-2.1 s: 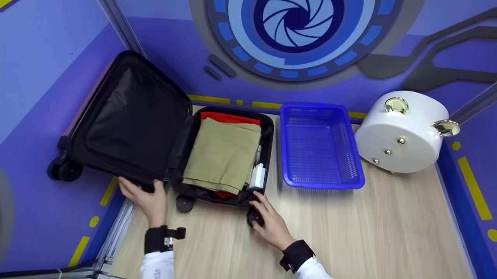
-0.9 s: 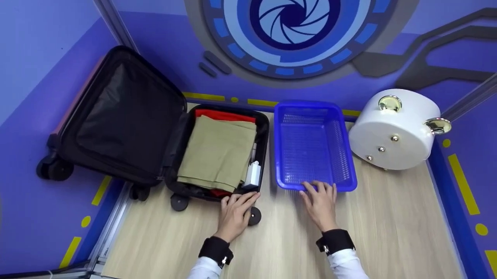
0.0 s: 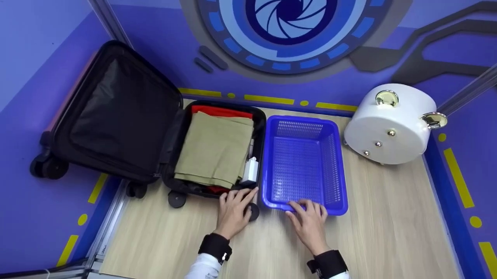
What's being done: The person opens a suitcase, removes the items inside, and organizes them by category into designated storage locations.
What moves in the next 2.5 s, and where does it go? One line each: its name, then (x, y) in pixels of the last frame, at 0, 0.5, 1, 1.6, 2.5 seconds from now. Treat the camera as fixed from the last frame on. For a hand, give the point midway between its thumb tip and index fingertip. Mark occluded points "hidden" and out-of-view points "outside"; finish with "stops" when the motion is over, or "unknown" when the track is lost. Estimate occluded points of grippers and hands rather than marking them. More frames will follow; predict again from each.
left hand: (257, 199) (229, 181) (195, 151) (195, 153) (201, 138)
right hand: (291, 210) (283, 192) (252, 153) (245, 147) (246, 141)

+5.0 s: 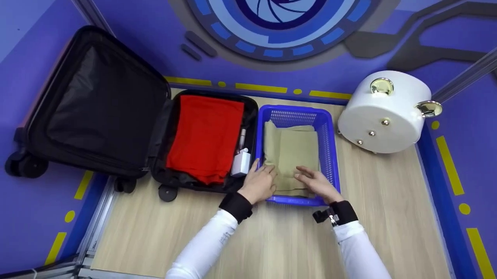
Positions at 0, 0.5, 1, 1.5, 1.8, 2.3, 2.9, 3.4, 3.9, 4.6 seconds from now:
folded red cloth: (207, 138) (207, 138) (210, 137) (209, 137) (209, 137) (209, 137) (212, 131) (220, 130) (227, 126) (290, 138)
left hand: (279, 181) (233, 144) (190, 144) (190, 150) (192, 145) (189, 141) (193, 140) (223, 151) (220, 147) (269, 140)
right hand: (299, 174) (279, 153) (235, 145) (229, 148) (227, 148) (229, 143) (234, 127) (238, 127) (241, 121) (321, 133)

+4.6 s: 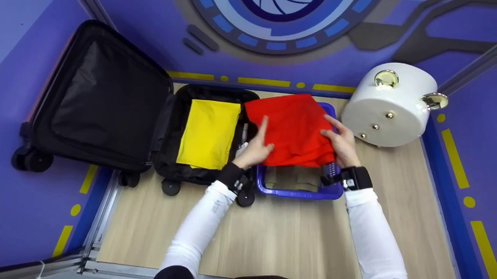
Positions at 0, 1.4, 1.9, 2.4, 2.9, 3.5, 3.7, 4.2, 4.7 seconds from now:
folded red cloth: (293, 132) (296, 147) stops
folded yellow cloth: (209, 133) (209, 133) (209, 133) (209, 133) (209, 133) (211, 130) (211, 131) (211, 129) (214, 121)
left hand: (272, 134) (277, 150) (280, 141) (273, 145) (223, 135) (194, 143) (194, 149) (199, 149) (206, 128)
right hand: (324, 126) (317, 181) (312, 187) (313, 178) (276, 143) (225, 148) (226, 148) (219, 152) (228, 138)

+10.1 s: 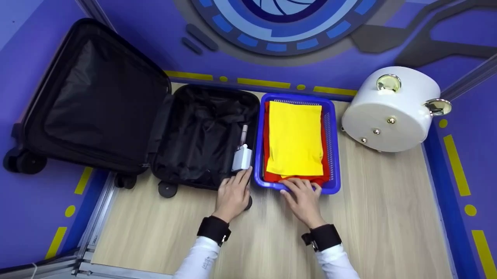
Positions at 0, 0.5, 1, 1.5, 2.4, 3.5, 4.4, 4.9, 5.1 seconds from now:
blue plastic basket: (297, 143) (297, 128) (297, 122) stops
white round drawer organizer with gold ears: (391, 109) (391, 109) (391, 109) (391, 109) (390, 109) (395, 150) (387, 198) stops
left hand: (252, 179) (252, 179) (252, 179) (252, 179) (252, 178) (252, 178) (265, 177) (328, 192) (354, 198)
right hand: (283, 189) (285, 171) (285, 164) (306, 147) (430, 102) (434, 148) (411, 205) (388, 190) (388, 190)

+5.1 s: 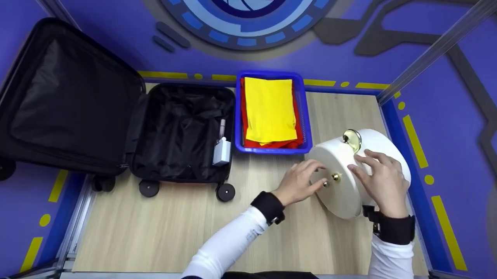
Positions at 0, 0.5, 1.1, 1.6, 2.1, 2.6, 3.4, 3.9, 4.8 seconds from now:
small white rectangular bottle: (221, 152) (221, 152) (221, 152) (221, 152) (221, 152) (223, 152) (226, 151) (221, 145) (279, 148)
left hand: (327, 176) (339, 180) (327, 184) (306, 192) (295, 179) (239, 146) (230, 155) (226, 144) (280, 148)

